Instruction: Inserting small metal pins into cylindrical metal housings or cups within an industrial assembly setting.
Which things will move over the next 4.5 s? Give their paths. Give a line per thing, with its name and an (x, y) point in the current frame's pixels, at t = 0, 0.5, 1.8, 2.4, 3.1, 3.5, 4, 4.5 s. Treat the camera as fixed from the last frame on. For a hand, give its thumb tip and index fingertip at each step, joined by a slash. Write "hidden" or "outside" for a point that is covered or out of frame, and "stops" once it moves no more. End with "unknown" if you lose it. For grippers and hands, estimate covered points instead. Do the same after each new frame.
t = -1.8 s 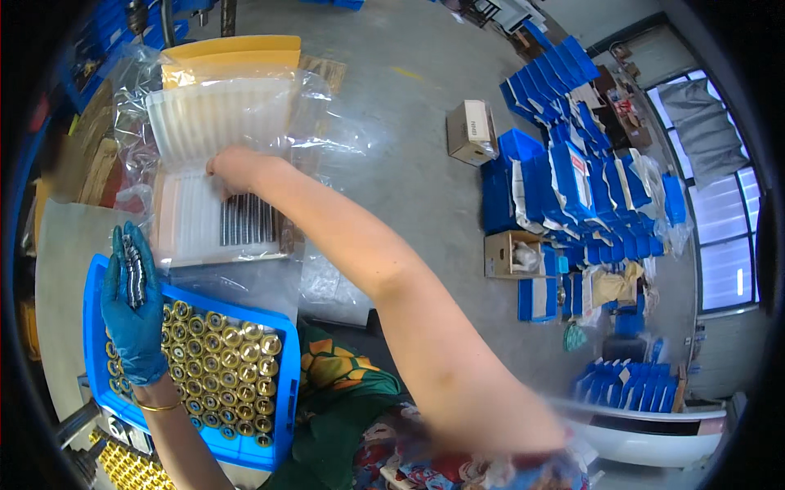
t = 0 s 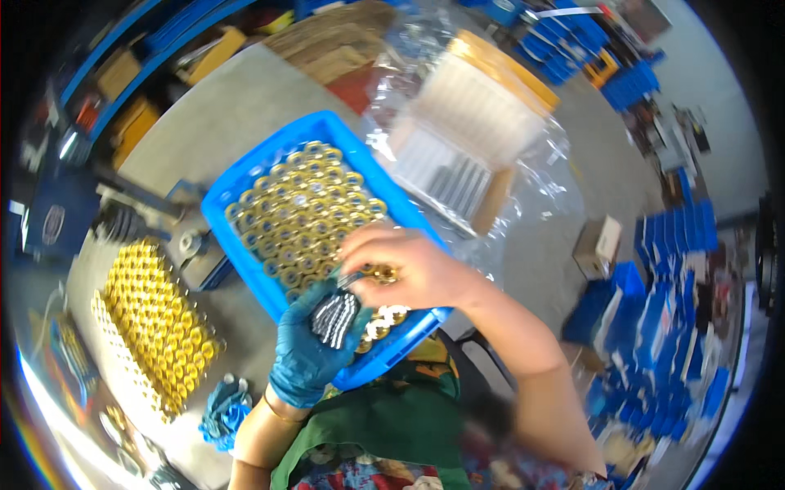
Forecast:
bunch of small silver metal inserts: (335, 317) (318, 319) (332, 299) (322, 295) (334, 291) (332, 293) (337, 295) (343, 285)
left hand: (340, 307)/(345, 289) (296, 293)/(317, 268) (313, 280)/(330, 255) (303, 278)/(317, 253) (312, 277)/(329, 251) (314, 276)/(331, 252) (322, 278)/(338, 254) (322, 272)/(339, 248)
right hand: (362, 285)/(355, 269) (405, 279)/(399, 270) (373, 307)/(370, 293) (390, 307)/(388, 297) (375, 308)/(367, 299) (392, 294)/(390, 281) (377, 307)/(357, 296) (424, 278)/(418, 271)

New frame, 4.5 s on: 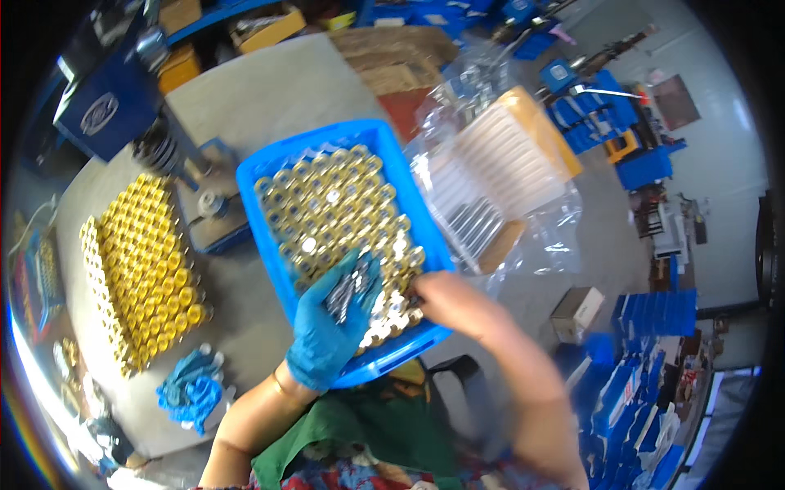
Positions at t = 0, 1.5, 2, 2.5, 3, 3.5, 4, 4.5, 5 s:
bunch of small silver metal inserts: (352, 289) (351, 304) (348, 302) (347, 313) (326, 306) (300, 310) (308, 322) (275, 322) (302, 314)
left hand: (336, 271)/(357, 254) (353, 293)/(369, 272) (338, 281)/(360, 266) (364, 305)/(369, 282) (322, 284)/(342, 266) (286, 289)/(308, 262) (296, 301)/(318, 276) (261, 300)/(283, 274) (270, 296)/(305, 268)
right hand: (423, 303)/(418, 295) (377, 312)/(378, 299) (433, 289)/(435, 285) (376, 304)/(372, 285) (356, 303)/(351, 284) (362, 327)/(364, 318) (337, 304)/(327, 289) (346, 334)/(344, 326) (312, 351)/(303, 334)

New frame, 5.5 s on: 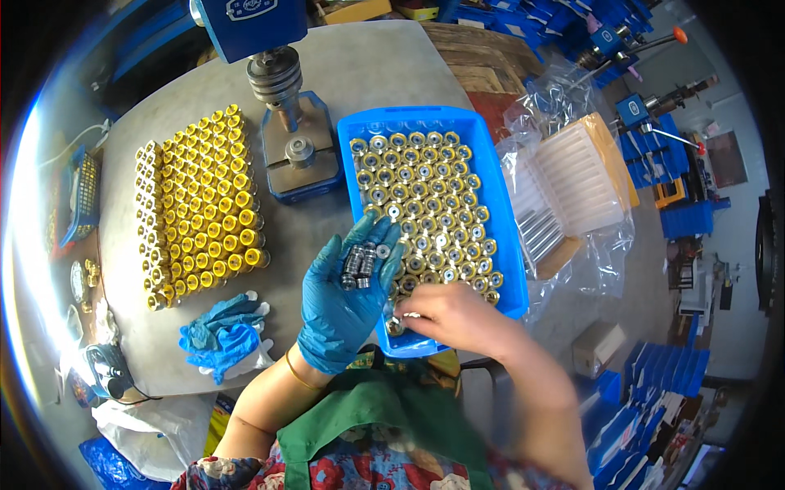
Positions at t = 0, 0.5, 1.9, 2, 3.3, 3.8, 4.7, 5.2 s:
bunch of small silver metal inserts: (361, 265) (379, 270) (403, 264) (404, 266) (424, 270) (426, 271) (421, 274) (413, 272)
left hand: (335, 237)/(372, 214) (352, 242)/(392, 224) (369, 235)/(410, 224) (370, 235)/(411, 224) (393, 242)/(440, 236) (401, 242)/(443, 236) (408, 246)/(441, 235) (402, 241)/(435, 232)
right hand: (407, 322)/(401, 313) (400, 306)/(406, 292) (444, 319)/(443, 310) (444, 319)/(443, 311) (441, 295)/(439, 281) (477, 297)/(481, 294) (499, 300)/(500, 300) (472, 300)/(475, 293)

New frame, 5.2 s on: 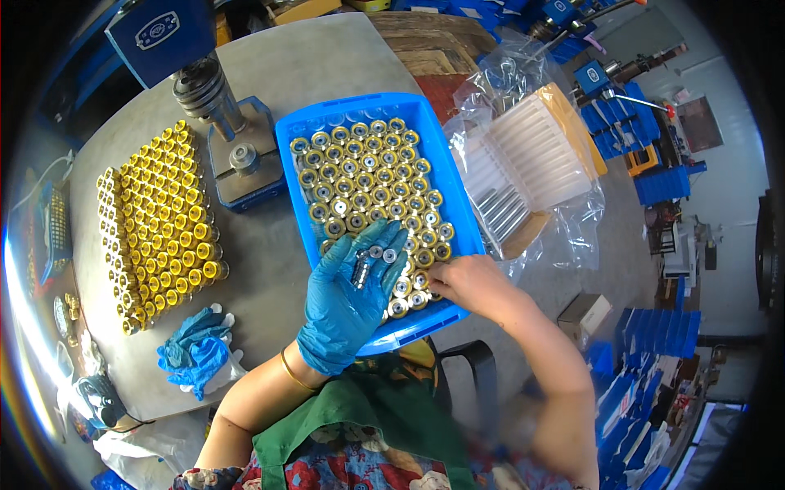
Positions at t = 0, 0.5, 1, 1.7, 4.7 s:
bunch of small silver metal inserts: (363, 267) (367, 270) (385, 273) (371, 274) hidden
left hand: (347, 236)/(383, 222) (350, 241)/(385, 226) (393, 263)/(399, 240) (370, 244)/(389, 243) (336, 136)/(357, 126)
right hand: (437, 289)/(440, 281) (429, 281)/(433, 274) (406, 271)/(409, 255) (390, 274)/(392, 254) (322, 280)/(321, 272)

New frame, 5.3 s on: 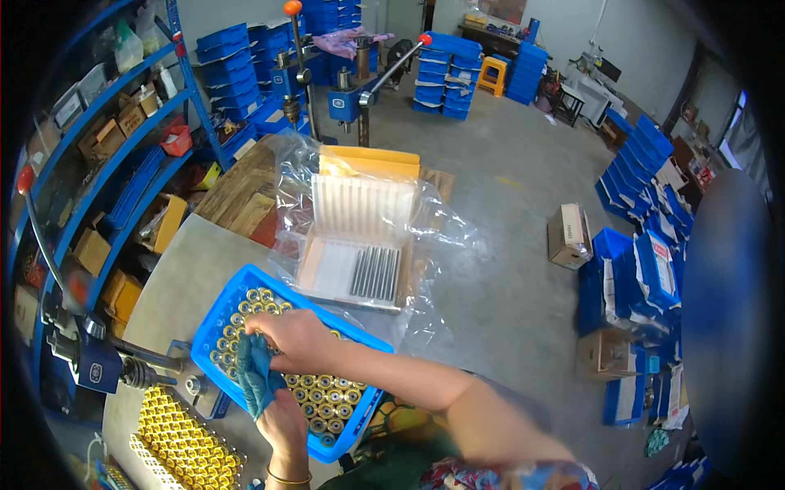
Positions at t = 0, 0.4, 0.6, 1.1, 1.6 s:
left hand: (264, 375)/(248, 352) (282, 385)/(280, 368) (290, 391)/(286, 380) (278, 381)/(285, 373) (258, 352)/(272, 329)
right hand: (263, 357)/(257, 333) (271, 392)/(276, 385) (283, 393)/(289, 388) (278, 360)/(286, 360) (278, 362)/(282, 352)

